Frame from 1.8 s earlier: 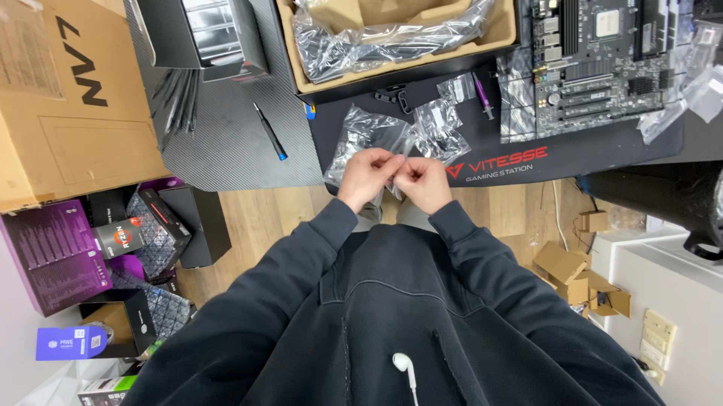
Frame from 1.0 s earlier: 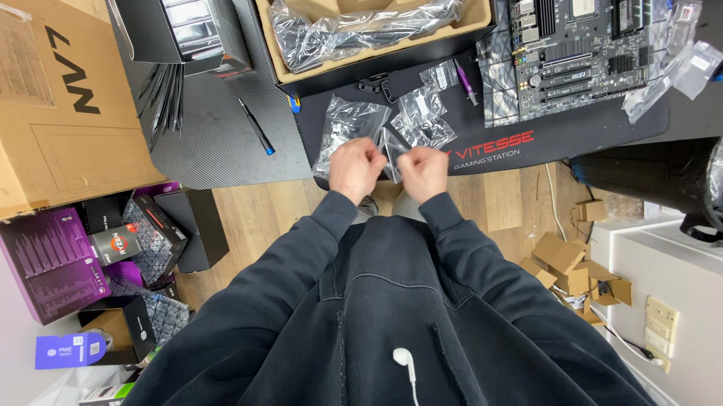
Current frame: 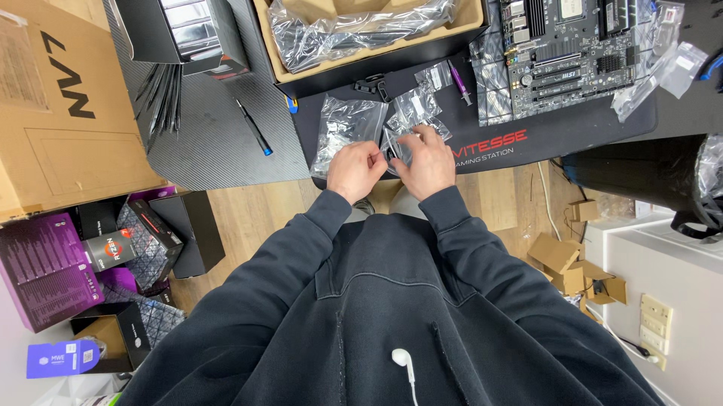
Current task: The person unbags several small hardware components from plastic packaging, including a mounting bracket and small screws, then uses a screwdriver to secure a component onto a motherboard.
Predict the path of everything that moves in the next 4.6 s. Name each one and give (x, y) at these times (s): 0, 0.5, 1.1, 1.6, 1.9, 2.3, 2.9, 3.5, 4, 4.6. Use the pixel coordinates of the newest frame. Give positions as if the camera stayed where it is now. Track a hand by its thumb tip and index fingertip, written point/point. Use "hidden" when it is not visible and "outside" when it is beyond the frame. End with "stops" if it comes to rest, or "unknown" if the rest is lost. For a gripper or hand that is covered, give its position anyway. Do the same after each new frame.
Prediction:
clear bag with black printed card: (394, 152) (395, 153) (396, 159) (366, 192) (323, 186) (313, 182) (362, 158) (394, 204) (468, 165) (331, 174)
bundled black cable: hidden hidden hidden (462, 139) (404, 149) hidden hidden hidden hidden hidden
left hand: (381, 160)/(375, 165) (385, 161)/(380, 167) (381, 167)/(374, 127) (362, 205)/(357, 195) (325, 197)/(323, 193) (314, 185)/(313, 186) (352, 196)/(331, 143) (389, 225)/(385, 224) (296, 224)/(290, 230) (327, 189)/(318, 181)
right hand: (397, 163)/(400, 143) (397, 164)/(401, 153) (409, 163)/(416, 160) (489, 144)/(475, 134) (420, 138)/(418, 131) (363, 158)/(364, 141) (376, 179)/(381, 181) (396, 217)/(401, 220) (523, 155)/(516, 165) (377, 141)/(382, 133)

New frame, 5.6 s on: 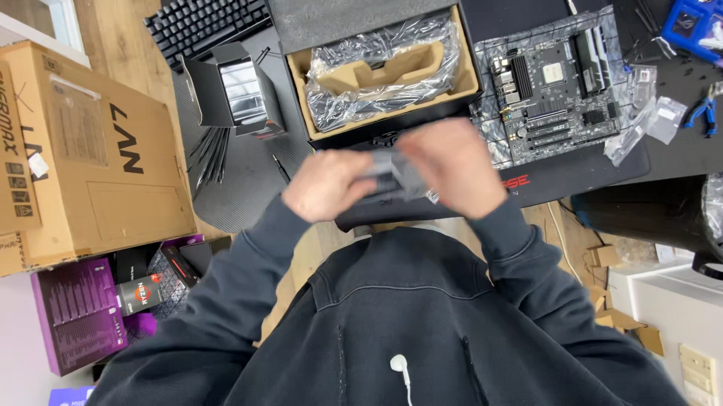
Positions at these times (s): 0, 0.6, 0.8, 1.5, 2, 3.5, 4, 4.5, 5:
clear bag with black printed card: (386, 178) (390, 65) (388, 58) (401, 70) (395, 83) (396, 80) stops
bundled black cable: hidden (386, 187) (386, 187) (386, 187) (386, 187) (386, 187) (386, 187) (383, 182) (347, 185)
large clear bag of metal hardware: (398, 180) (402, 50) (401, 47) (406, 68) (397, 82) (398, 79) (392, 76) stops
left hand: (368, 183)/(366, 174) (389, 62)/(379, 55) (380, 62)/(378, 52) (392, 87)/(405, 78) (389, 105)/(388, 99) (390, 103)/(391, 89) (345, 136)/(350, 139) (385, 197)/(373, 193) (363, 199)/(362, 194)
right hand: (407, 154)/(398, 149) (533, 177)/(517, 184) (527, 171)/(513, 178) (522, 157)/(514, 161) (515, 162)/(509, 163) (519, 173)/(511, 170) (520, 171)/(514, 169) (499, 163)/(494, 163) (499, 124)/(494, 122)

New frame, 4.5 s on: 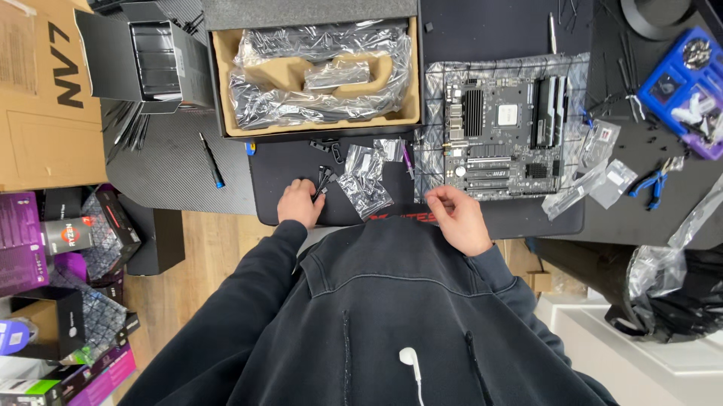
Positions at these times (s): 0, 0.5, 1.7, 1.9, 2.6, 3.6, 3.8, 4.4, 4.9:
bundled black cable: (322, 182) (280, 179) (228, 64) (232, 60) (269, 219) (289, 160) stops
clear bag of mounting brackets: (366, 194) (366, 194) (366, 194) (366, 194) (366, 194) (366, 194) (366, 194) (373, 199) (380, 214)
left hand: (321, 197)/(311, 190) (295, 196)/(296, 191) (240, 73)/(225, 65) (244, 70)/(230, 61) (277, 214)/(281, 220) (354, 170)/(346, 161) (350, 162)/(343, 156) (374, 197)/(364, 204) (374, 211)/(375, 219)
right hand: (429, 197)/(426, 196) (435, 159)/(432, 154) (414, 10)/outside outside (439, 207)/(419, 212) (494, 247)/(481, 249) (525, 238)/(511, 241) (496, 229)/(485, 231) (394, 218)/(391, 214)

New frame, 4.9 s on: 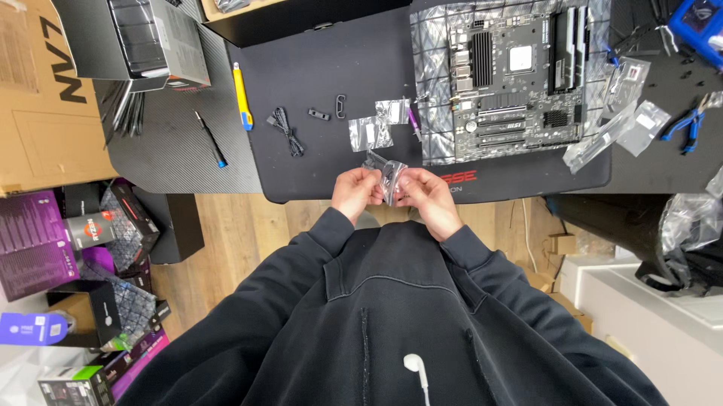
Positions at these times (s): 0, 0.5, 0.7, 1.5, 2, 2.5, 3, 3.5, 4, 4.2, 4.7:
clear bag of mounting brackets: (386, 176) (351, 156) (339, 145) (360, 190) (363, 191) (357, 196) (365, 191) (359, 196) (362, 191) (353, 188) (386, 198)
left hand: (379, 174)/(381, 183) (363, 183)/(362, 174) (340, 165)/(332, 155) (360, 198)/(361, 198) (356, 195)/(356, 197) (357, 196)/(355, 202) (362, 190)/(353, 197) (340, 189)/(330, 197) (348, 199)/(339, 200) (332, 168)/(333, 155) (349, 206)/(363, 192)
right hand: (401, 179)/(397, 174) (372, 178)/(368, 181) (382, 182)/(379, 184) (364, 187)/(361, 185) (368, 196)/(366, 199) (363, 196)/(365, 200) (364, 192)/(364, 199) (370, 198)/(384, 206) (376, 188)/(369, 182) (379, 188)/(365, 176) (403, 171)/(384, 159)

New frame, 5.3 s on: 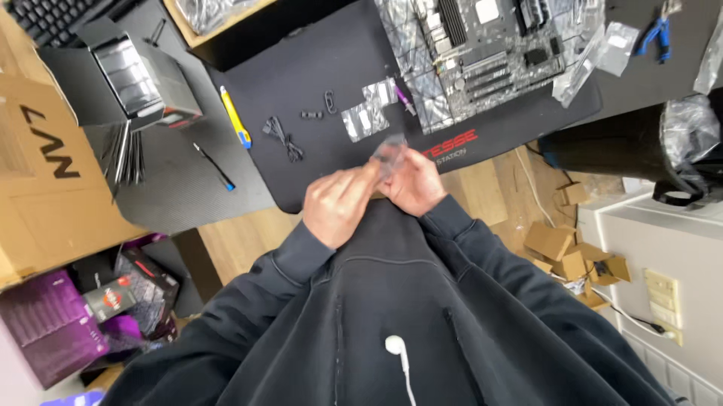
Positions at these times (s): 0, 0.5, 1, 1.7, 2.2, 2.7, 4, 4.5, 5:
clear bag of mounting brackets: (389, 158) (389, 164) (324, 140) stops
black mounting bracket: hidden (396, 173) (424, 155) (479, 157) (522, 66) (493, 36) stops
black mounting bracket: hidden hidden hidden hidden hidden hidden hidden (570, 6) outside
left hand: (376, 173)/(381, 159) (374, 180)/(379, 166) (308, 140)/(283, 125) (425, 135)/(433, 130) (510, 69)/(510, 59) (478, 47)/(476, 38) (485, 51)/(482, 36) (579, 37)/(551, 4) outside
right hand: (411, 144)/(386, 145) (409, 146)/(387, 150) (440, 147)/(428, 152) (507, 131)/(489, 136) (545, 66)/(539, 56) (518, 26)/(516, 24) (556, 11)/(536, 4) outside outside

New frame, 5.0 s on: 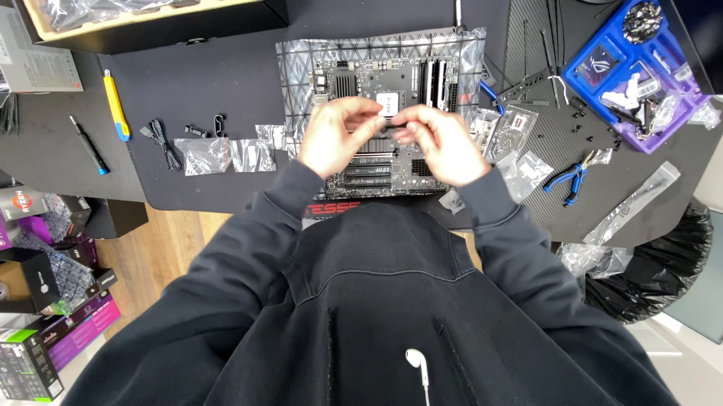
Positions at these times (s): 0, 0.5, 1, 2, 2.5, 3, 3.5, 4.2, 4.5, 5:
black mounting bracket: (390, 122) (386, 72) (388, 78) (385, 84) stops
small clear bag of screws: (270, 135) (270, 135) (270, 135) (270, 135) (270, 135) (270, 135) (267, 135) (163, 235) (153, 253) (170, 256)
left hand: (381, 118)/(383, 114) (375, 78)/(371, 68) (372, 89)/(366, 79) (244, 215)/(246, 222) (191, 172)/(187, 168) (193, 203)/(195, 198) (173, 214)/(177, 212) (167, 238)/(169, 234) (163, 248)/(173, 250) (171, 264)/(182, 263)
right hand: (412, 122)/(392, 116) (409, 74)/(404, 63) (404, 84)/(409, 74) (389, 188)/(376, 190) (258, 230)/(255, 229) (266, 168)/(270, 148) (276, 144)/(276, 144) (173, 247)/(164, 234) (144, 275)/(142, 263) (173, 271)/(174, 270)

